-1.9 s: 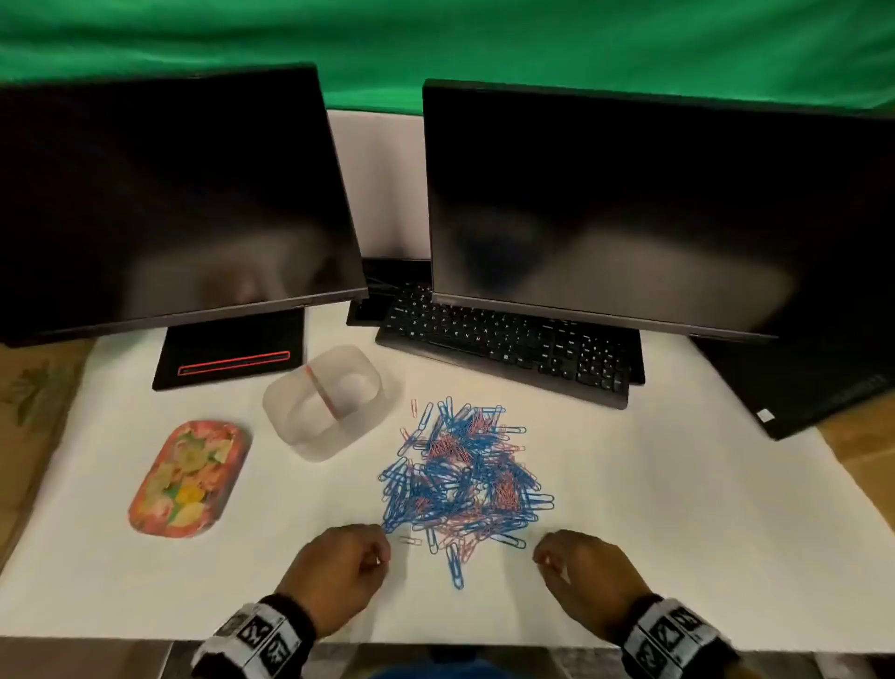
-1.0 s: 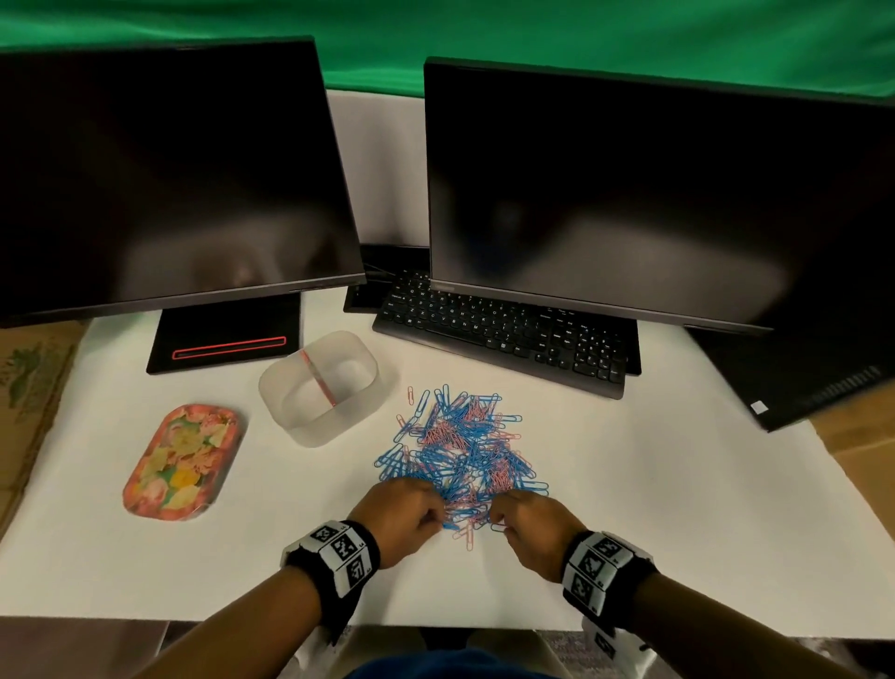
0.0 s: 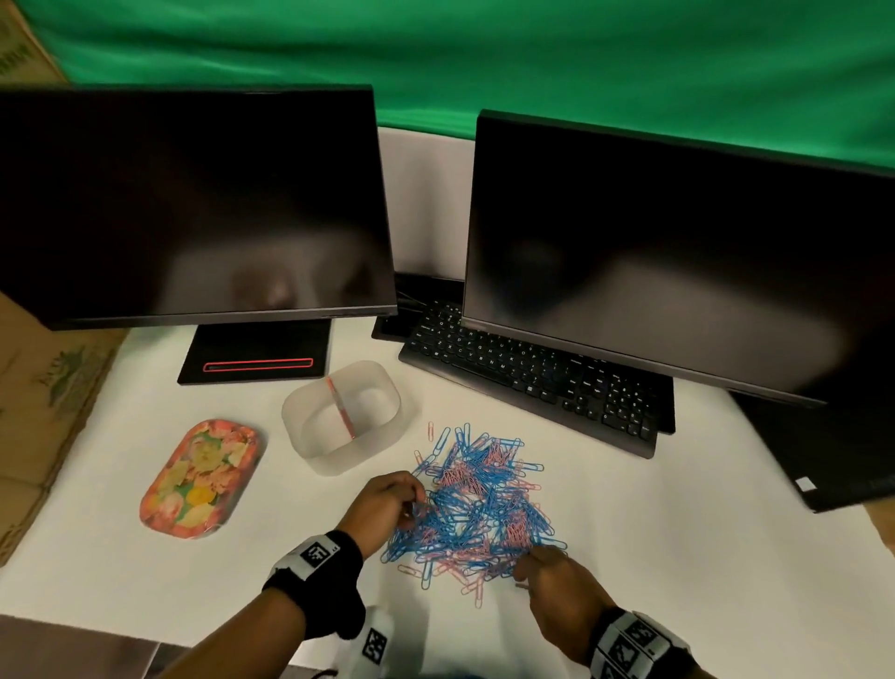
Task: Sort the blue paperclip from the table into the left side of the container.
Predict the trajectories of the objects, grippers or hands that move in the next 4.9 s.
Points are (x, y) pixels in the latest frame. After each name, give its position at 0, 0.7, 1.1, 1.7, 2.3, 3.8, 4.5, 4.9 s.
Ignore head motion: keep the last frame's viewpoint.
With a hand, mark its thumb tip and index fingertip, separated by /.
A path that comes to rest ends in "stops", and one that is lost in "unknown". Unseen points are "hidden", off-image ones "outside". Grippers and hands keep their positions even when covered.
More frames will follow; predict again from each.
left hand: (406, 500)/(422, 507) (403, 548)/(401, 537) (382, 534)/(396, 538) (304, 431)/(311, 429) (309, 471)/(320, 469) (383, 493)/(384, 485) (410, 468)/(409, 469) (404, 469)/(422, 472)
right hand: (544, 653)/(524, 618) (508, 526)/(501, 530) (487, 513)/(476, 514) (352, 424)/(343, 423) (432, 451)/(420, 453) (469, 471)/(454, 453) (521, 436)/(515, 434) (476, 435)/(468, 427)

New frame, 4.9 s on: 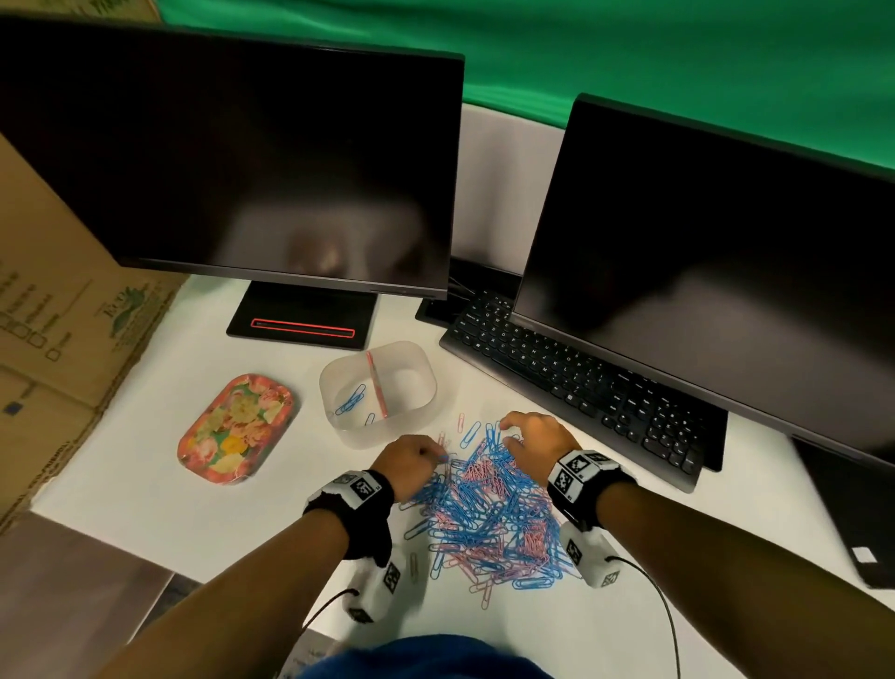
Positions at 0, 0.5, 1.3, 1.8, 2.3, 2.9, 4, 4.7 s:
few blue paperclips: hidden (420, 450) (342, 391) hidden hidden hidden hidden hidden
few blue paperclips: hidden hidden hidden hidden hidden hidden (427, 456) (387, 425)
few blue paperclips: hidden hidden hidden hidden hidden (468, 461) (480, 450) (455, 435)
left hand: (430, 456)/(448, 462) (434, 420)/(435, 443) (340, 345)/(348, 361) (413, 470)/(425, 464) (403, 478)/(413, 481) (399, 465)/(409, 472) (452, 455)/(455, 461) (428, 487)/(431, 483)
right hand: (508, 435)/(501, 425) (498, 433)/(505, 442) (361, 381)/(359, 386) (463, 469)/(458, 474) (449, 493)/(445, 493) (471, 453)/(459, 444) (493, 447)/(490, 452) (464, 473)/(460, 476)

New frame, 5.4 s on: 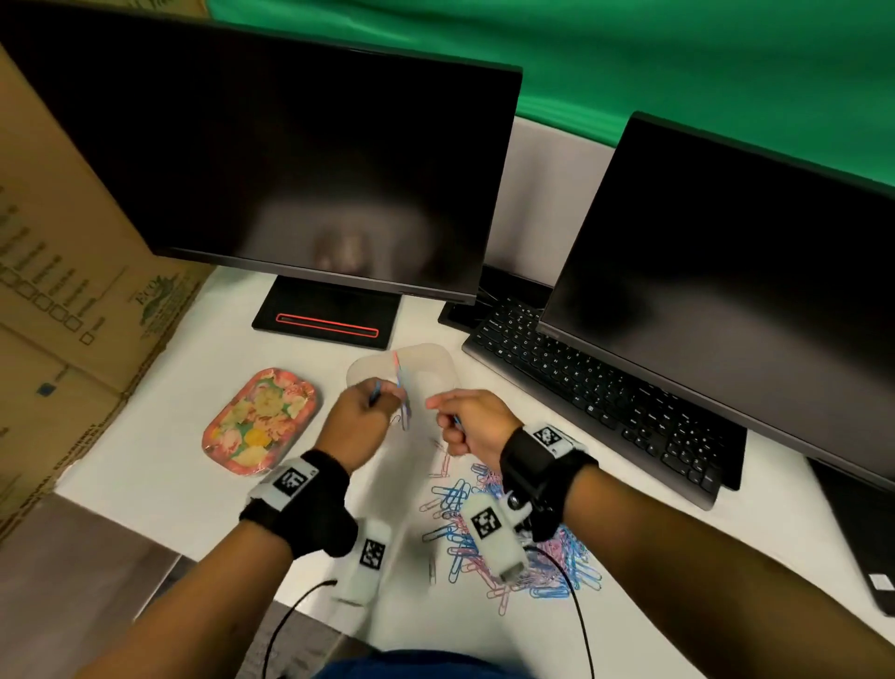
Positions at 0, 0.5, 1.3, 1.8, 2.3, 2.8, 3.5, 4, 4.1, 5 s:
few blue paperclips: hidden hidden hidden hidden (437, 472) (436, 452) (434, 421) hidden hidden hidden
bunch of blue paperclips: hidden hidden hidden hidden (530, 472) (559, 497) (499, 440) (395, 388) (393, 390) hidden
left hand: (395, 395)/(405, 404) (377, 385)/(378, 393) (454, 491)/(448, 488) (446, 474)/(453, 476) (430, 469)/(449, 463) (447, 497)/(449, 492) (427, 437)/(445, 422) (368, 369)/(377, 371) (367, 366)/(374, 367) (442, 532)/(439, 523)
right hand: (442, 410)/(429, 409) (410, 373)/(400, 377) (501, 498)/(502, 497) (509, 497)/(504, 505) (537, 478)/(522, 461) (551, 486)/(534, 480) (507, 421)/(506, 434) (388, 378)/(384, 383) (391, 377)/(383, 378) (490, 518)/(494, 513)

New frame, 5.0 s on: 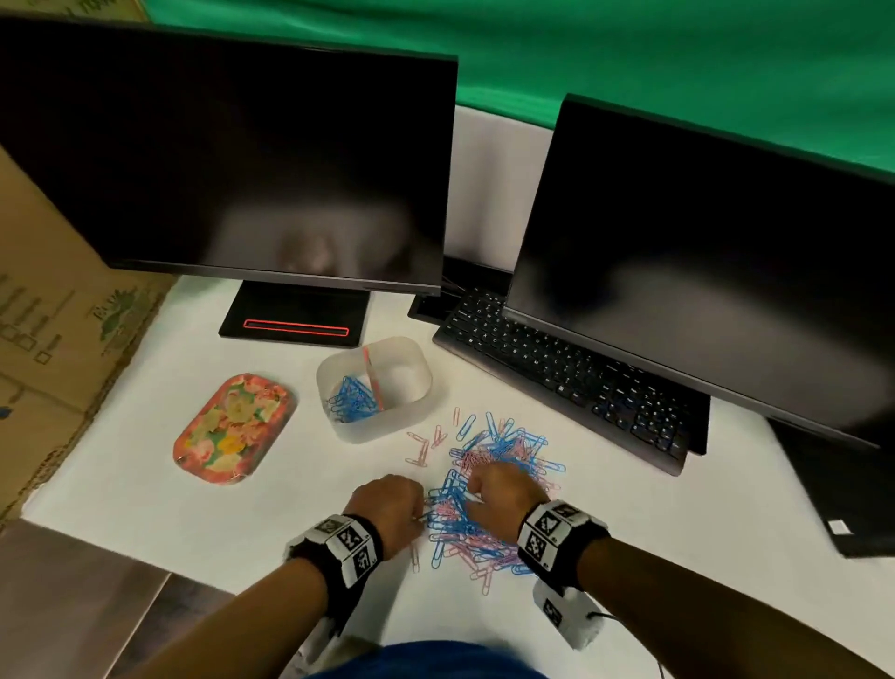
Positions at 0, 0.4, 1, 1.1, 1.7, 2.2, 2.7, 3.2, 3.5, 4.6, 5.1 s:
left hand: (422, 521)/(419, 513) (416, 509)/(415, 511) (419, 460)/(438, 467) (420, 457)/(441, 468) (433, 483)/(437, 483) (443, 474)/(438, 466) (433, 453)/(437, 447) (342, 381)/(356, 374) (329, 362)/(343, 353) (426, 483)/(431, 482) (418, 467)/(432, 449)
right hand: (468, 502)/(473, 497) (479, 491)/(477, 499) (494, 474)/(487, 467) (494, 477)/(487, 463) (476, 492)/(480, 492) (485, 495)/(485, 483) (476, 477)/(479, 491) (388, 400)/(382, 407) (357, 379)/(353, 382) (492, 487)/(488, 484) (481, 487)/(477, 479)

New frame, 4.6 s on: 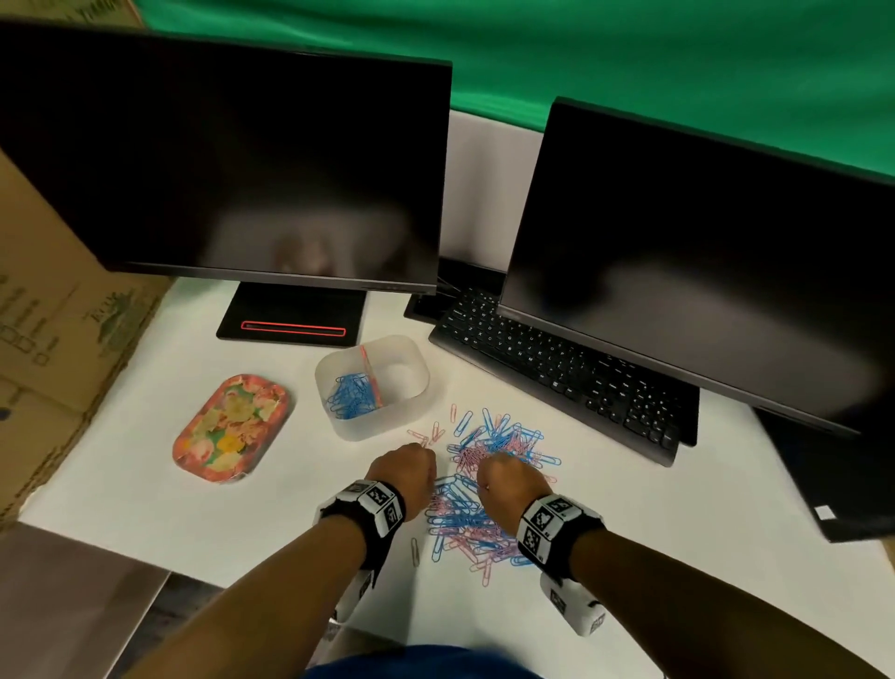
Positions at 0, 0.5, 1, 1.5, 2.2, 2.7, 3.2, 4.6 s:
few blue paperclips: hidden hidden hidden hidden (431, 426) (347, 380) hidden hidden
bunch of blue paperclips: hidden hidden hidden hidden (456, 440) (378, 381) hidden hidden
left hand: (426, 478)/(430, 477) (417, 462)/(430, 445) (423, 448)/(421, 455) (454, 500)/(459, 496) (419, 422)/(424, 429) (331, 387)/(341, 383) (375, 400)/(385, 386) (391, 470)/(412, 461)
right hand: (490, 480)/(486, 478) (479, 481)/(475, 473) (484, 484)/(469, 476) (493, 456)/(489, 465) (446, 419)/(440, 428) (366, 370)/(363, 372) (423, 400)/(416, 409) (473, 499)/(470, 501)

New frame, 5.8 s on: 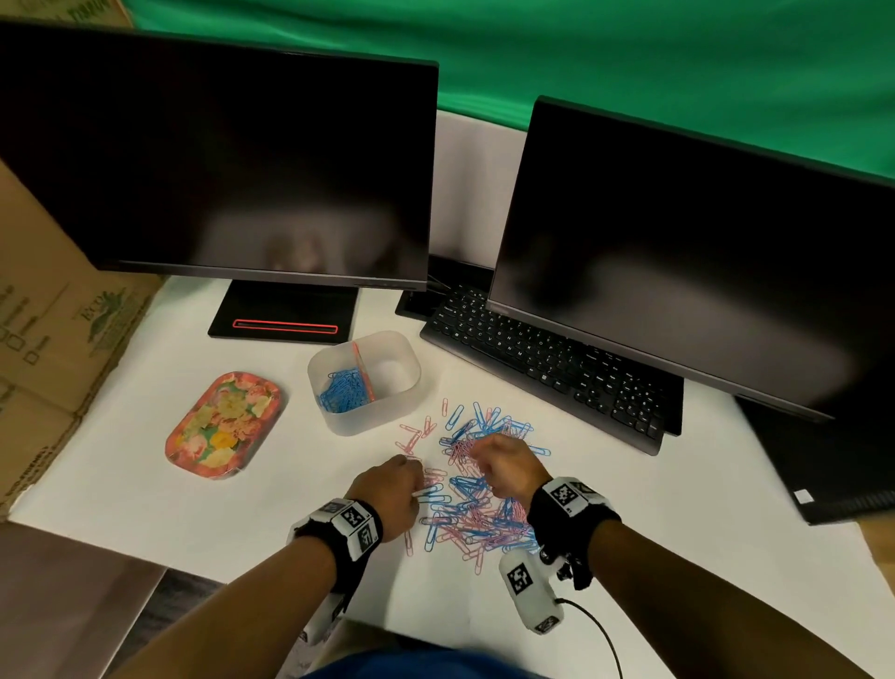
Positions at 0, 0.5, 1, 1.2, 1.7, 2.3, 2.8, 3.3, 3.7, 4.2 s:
pile of blue and pink paperclips: (480, 487) (480, 487) (480, 487) (480, 487) (480, 487) (480, 487) (480, 487) (490, 472) stops
few blue paperclips: hidden hidden (386, 425) (350, 385) hidden hidden hidden hidden hidden hidden
few blue paperclips: hidden hidden (411, 439) (412, 396) hidden hidden hidden hidden hidden hidden
left hand: (414, 493)/(420, 482) (414, 492)/(413, 492) (384, 435)/(385, 422) (344, 398)/(351, 389) (320, 362)/(331, 355) (420, 428)/(429, 429) (427, 506)/(432, 502) (445, 498)/(477, 464) (447, 473)/(465, 459) (447, 469)/(463, 457)
right hand: (479, 457)/(472, 457) (443, 489)/(440, 483) (418, 450)/(419, 452) (390, 415)/(384, 410) (343, 366)/(346, 362) (468, 439)/(458, 445) (519, 534)/(510, 507) (488, 533)/(478, 482) (520, 464)/(512, 452) (510, 469)/(500, 467)

